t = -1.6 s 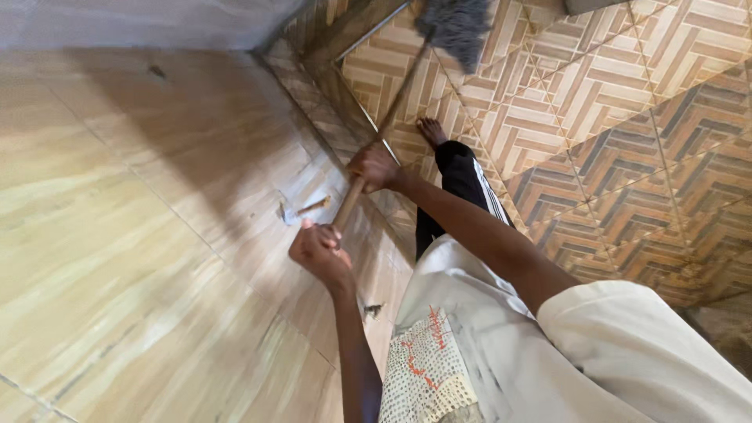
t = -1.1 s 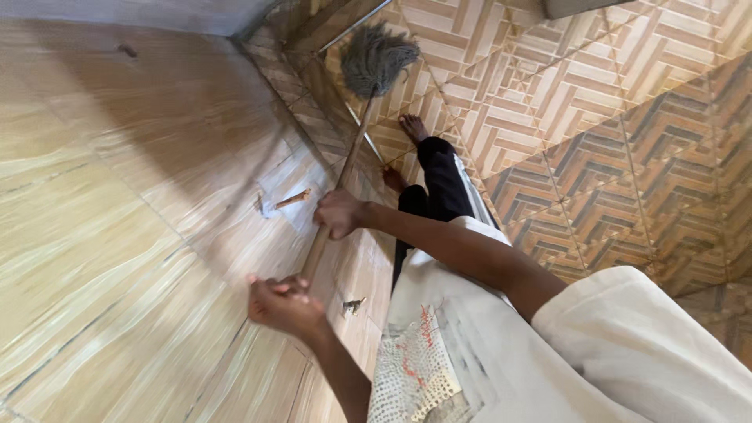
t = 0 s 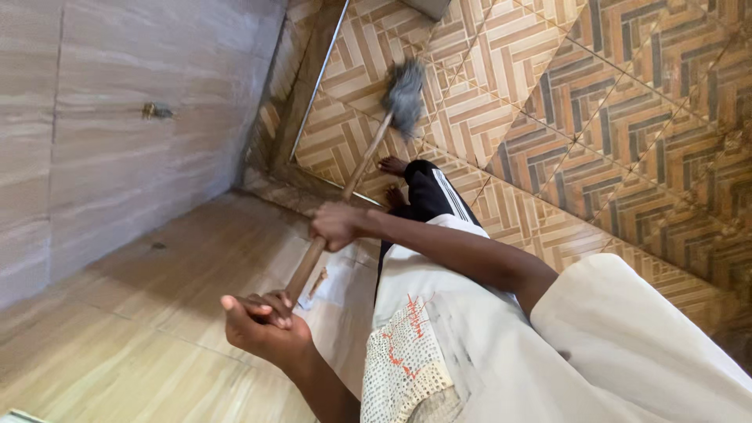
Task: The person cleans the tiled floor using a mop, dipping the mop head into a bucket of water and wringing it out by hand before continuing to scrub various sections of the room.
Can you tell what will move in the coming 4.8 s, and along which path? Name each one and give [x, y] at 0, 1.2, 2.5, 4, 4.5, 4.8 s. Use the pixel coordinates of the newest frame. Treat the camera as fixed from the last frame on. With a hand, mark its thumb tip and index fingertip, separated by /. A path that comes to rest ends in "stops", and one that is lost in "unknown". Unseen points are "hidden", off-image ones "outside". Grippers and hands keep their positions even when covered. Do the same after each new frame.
grey string mop with wooden handle: [358, 174] [504, 228] [379, 128] [468, 238] [382, 145] [420, 153]
left hand: [221, 305]/[260, 321] [430, 191]/[430, 215] outside/[298, 17] [579, 212]/[538, 205] [499, 165]/[487, 150] [524, 143]/[512, 117]
right hand: [327, 244]/[331, 238] [436, 225]/[437, 213] [314, 84]/[332, 80] [462, 179]/[456, 184] [418, 113]/[403, 115] [446, 111]/[437, 113]

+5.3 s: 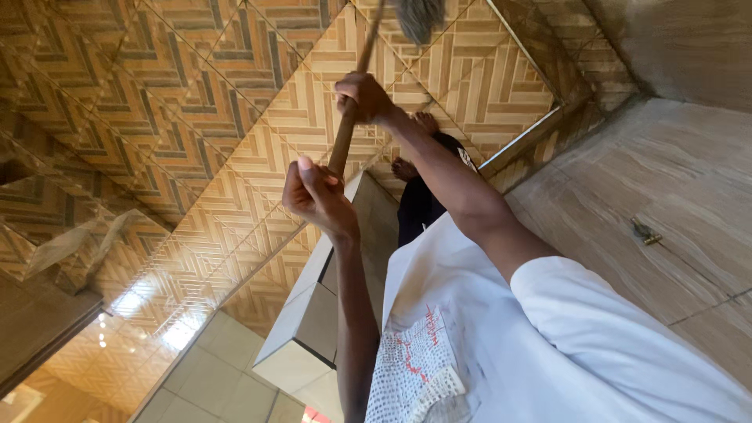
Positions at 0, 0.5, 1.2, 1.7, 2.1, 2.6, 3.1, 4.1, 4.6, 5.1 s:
grey string mop with wooden handle: [364, 61] [370, 50] [397, 78] outside [391, 3] [448, 101] [373, 27] [474, 86] outside outside
left hand: [304, 159]/[327, 185] [150, 53]/[191, 67] [256, 127]/[276, 158] [229, 11]/[264, 40] outside [338, 92]/[344, 127] [330, 110]/[337, 145] [375, 60]/[374, 89] outside/[138, 12] outside
right hand: [340, 109]/[350, 105] [320, 80]/[325, 85] [345, 115]/[355, 118] [311, 18]/[317, 14] [340, 16]/[346, 21] [394, 113]/[405, 126] [347, 70]/[358, 75] [421, 93]/[429, 100] outside outside

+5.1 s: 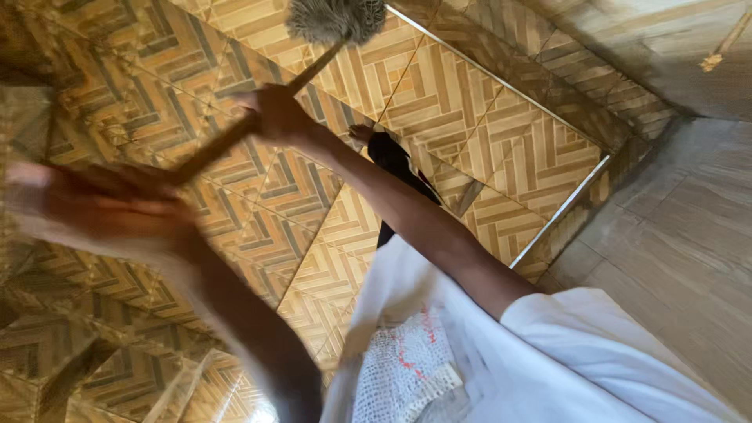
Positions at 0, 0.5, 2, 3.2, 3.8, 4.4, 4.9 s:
grey string mop with wooden handle: [296, 86] [323, 95] outside outside outside outside outside
left hand: [89, 185]/[104, 177] [49, 10]/[82, 48] outside outside outside outside unknown
right hand: [243, 119]/[253, 121] [271, 115]/[277, 110] outside outside outside outside outside

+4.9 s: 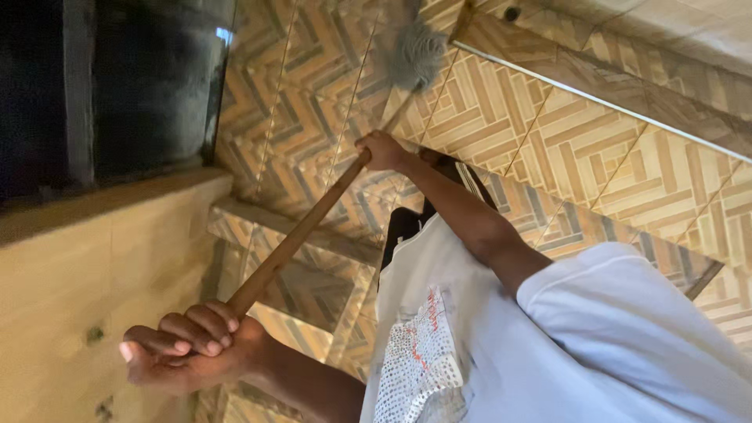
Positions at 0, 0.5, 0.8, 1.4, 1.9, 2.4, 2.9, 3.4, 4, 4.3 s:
grey string mop with wooden handle: [362, 161] [452, 264] [525, 358] outside outside outside outside outside outside outside
left hand: [128, 374]/[182, 357] [253, 272]/[277, 282] [421, 334]/[421, 352] outside outside outside outside outside outside outside
right hand: [367, 158]/[367, 155] [448, 243]/[455, 239] [507, 321]/[509, 316] outside outside outside outside outside outside outside

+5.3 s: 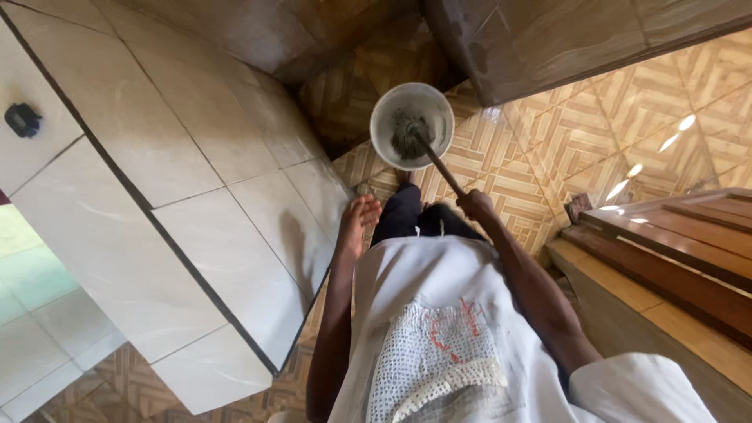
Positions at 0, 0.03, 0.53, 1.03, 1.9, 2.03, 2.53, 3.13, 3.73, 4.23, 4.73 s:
grey string mop with wooden handle: [454, 184] [452, 183] [460, 171] [463, 150] [498, 178] [504, 185] [499, 204] [490, 189] [478, 153] [458, 141] [450, 151]
left hand: [362, 202]/[370, 200] [358, 197]/[367, 195] [340, 176]/[349, 174] [349, 190]/[356, 187] [401, 159]/[410, 160] [412, 146]/[428, 151] [402, 141]/[432, 141] [408, 131]/[442, 132] [440, 127]/[471, 121] [444, 156]/[458, 145] [425, 146]/[433, 145]
right hand: [457, 201]/[464, 208] [456, 199]/[464, 207] [481, 198]/[489, 205] [471, 163]/[475, 158] [568, 243]/[562, 223] [605, 279]/[601, 251] [613, 301]/[604, 311] [553, 255]/[551, 254] [507, 144]/[489, 167] [468, 94]/[426, 117] [450, 136]/[436, 144]

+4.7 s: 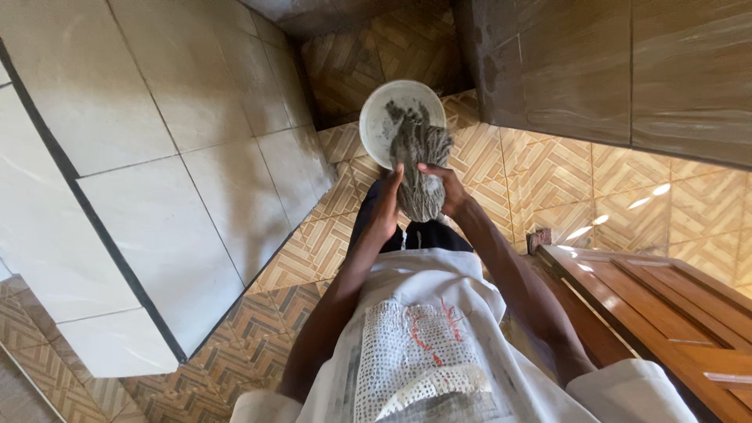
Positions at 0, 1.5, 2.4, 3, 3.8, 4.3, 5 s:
grey string mop with wooden handle: [421, 179] [402, 147] [410, 154] [409, 139] [412, 157] [412, 155] [422, 164]
left hand: [396, 168]/[407, 166] [416, 122]/[377, 122] [381, 130]/[426, 116] [417, 129]/[416, 143] [420, 144]/[416, 146] [417, 172]/[418, 145] [390, 121]/[429, 111]
right hand: [423, 166]/[409, 167] [403, 155]/[398, 153] [407, 165]/[402, 165] [407, 157]/[404, 153] [425, 157]/[424, 146] [403, 157]/[411, 145] [424, 156]/[409, 153]

